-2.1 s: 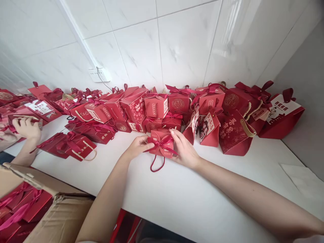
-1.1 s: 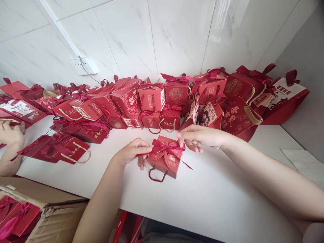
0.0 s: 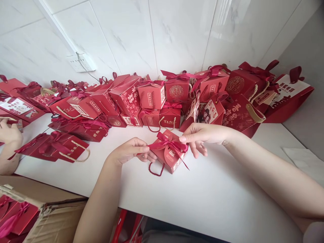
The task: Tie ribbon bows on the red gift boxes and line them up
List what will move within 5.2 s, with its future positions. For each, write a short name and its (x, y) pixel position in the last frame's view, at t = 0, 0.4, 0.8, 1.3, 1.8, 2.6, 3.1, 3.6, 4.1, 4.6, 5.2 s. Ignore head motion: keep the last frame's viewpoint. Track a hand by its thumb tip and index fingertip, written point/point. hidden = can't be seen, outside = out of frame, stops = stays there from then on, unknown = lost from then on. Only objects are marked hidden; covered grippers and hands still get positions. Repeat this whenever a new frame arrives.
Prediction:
left hand: (151, 149)/(145, 159) (151, 148)/(145, 157) (151, 153)/(152, 157) (154, 150)/(155, 161) (156, 152)/(156, 159) (147, 158)/(150, 159) (160, 137)/(155, 139) (157, 137)/(151, 137) (158, 139)/(157, 132) (159, 140)/(154, 129) (155, 138)/(156, 137)
right hand: (179, 143)/(190, 149) (181, 141)/(191, 142) (182, 143)/(190, 142) (179, 136)/(188, 142) (182, 145)/(190, 146) (177, 128)/(176, 132) (177, 141)/(185, 139) (176, 139)/(181, 137) (177, 140)/(174, 137) (176, 145)/(174, 140) (176, 139)/(171, 142)

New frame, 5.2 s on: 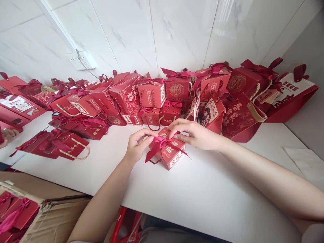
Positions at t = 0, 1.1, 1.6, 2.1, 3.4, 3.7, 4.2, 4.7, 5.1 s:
small red gift box with ribbon bow and cord handle: (168, 148) (167, 146) (165, 143) (162, 152) (161, 152) (161, 153) (160, 153) (163, 154) (163, 154)
left hand: (154, 136)/(156, 136) (155, 142)/(151, 139) (152, 140)/(151, 145) (155, 136)/(149, 145) (156, 141)/(152, 151) (157, 139)/(155, 149) (157, 139)/(149, 149) (163, 152)/(152, 151) (164, 159)/(161, 150)
right hand: (176, 138)/(170, 141) (171, 147)/(179, 168) (173, 150)/(181, 159) (180, 157)/(187, 165) (185, 165)/(184, 155) (170, 149)/(177, 150) (167, 154)/(178, 161) (175, 160)/(184, 167) (173, 158)/(187, 163)

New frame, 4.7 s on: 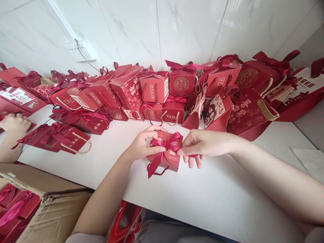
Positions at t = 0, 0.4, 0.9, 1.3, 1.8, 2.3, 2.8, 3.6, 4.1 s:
left hand: (165, 149)/(154, 148) (165, 156)/(163, 146) (166, 157)/(167, 144) (164, 157)/(154, 148) (164, 158)/(155, 149) (164, 159)/(154, 149) (164, 157)/(154, 149) (156, 139)/(150, 147) (155, 141)/(149, 144)
right hand: (178, 157)/(186, 164) (176, 156)/(189, 161) (183, 157)/(194, 163) (187, 158)/(195, 164) (198, 163)/(202, 163) (180, 142)/(180, 142) (178, 145)/(185, 150) (176, 146)/(187, 149) (176, 146)/(187, 150)

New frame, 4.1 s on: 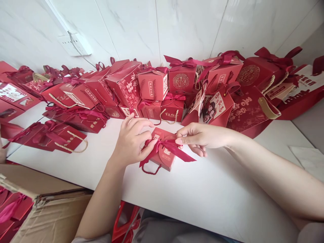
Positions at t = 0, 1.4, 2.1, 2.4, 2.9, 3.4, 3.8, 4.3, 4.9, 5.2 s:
small red gift box with ribbon bow and cord handle: (163, 148) (164, 145) (165, 146) (166, 147) (166, 147) (166, 148) (165, 148) (165, 146) (166, 144) (168, 144)
left hand: (154, 140)/(147, 144) (145, 150)/(137, 168) (145, 168)/(145, 182) (140, 155)/(139, 158) (168, 142)/(162, 138) (165, 152)/(163, 135) (146, 128)/(142, 140) (154, 147)/(153, 162) (152, 145)/(149, 158) (155, 150)/(147, 159)
right hand: (175, 145)/(186, 149) (174, 133)/(179, 144) (175, 124)/(175, 138) (175, 123)/(175, 135) (175, 125)/(176, 139) (174, 123)/(172, 131) (173, 128)/(176, 136) (172, 137)/(175, 142) (175, 136)/(179, 142) (174, 128)/(176, 138)

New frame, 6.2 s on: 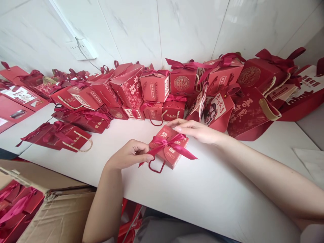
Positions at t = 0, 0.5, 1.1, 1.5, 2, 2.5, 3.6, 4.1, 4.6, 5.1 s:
left hand: (154, 156)/(142, 163) (155, 164)/(145, 169) (170, 131)/(167, 129) (173, 148)/(167, 140) (159, 148)/(159, 141) (167, 143)/(157, 145) (165, 150)/(160, 151) (165, 150)/(150, 148) (165, 146)/(152, 152) (164, 147)/(148, 151)
right hand: (175, 129)/(174, 141) (175, 135)/(180, 144) (182, 119)/(186, 127) (191, 155)/(202, 156) (184, 126)/(181, 126) (182, 140)/(186, 144) (179, 142)/(189, 147) (178, 142)/(189, 147) (179, 146)/(191, 147) (178, 145)/(189, 148)

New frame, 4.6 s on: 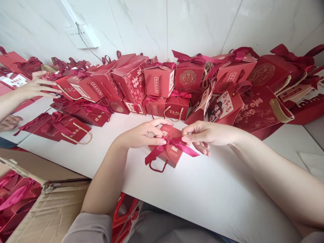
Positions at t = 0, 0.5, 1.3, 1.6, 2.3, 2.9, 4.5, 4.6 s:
small red gift box with ribbon bow and cord handle: (168, 145) (166, 148) (169, 147) (170, 148) (175, 144) (160, 122) (170, 119) (171, 119)
left hand: (168, 143)/(153, 148) (165, 145)/(149, 147) (175, 148)/(153, 145) (173, 157)/(156, 148) (165, 160)/(174, 120) (157, 137)/(156, 101) (154, 124)/(162, 104) (155, 124)/(161, 103)
right hand: (182, 144)/(194, 145) (181, 143)/(192, 147) (178, 131)/(189, 143) (178, 123)/(180, 139) (189, 112)/(194, 137) (186, 113)/(179, 110) (170, 138)/(184, 108) (171, 137)/(184, 108)

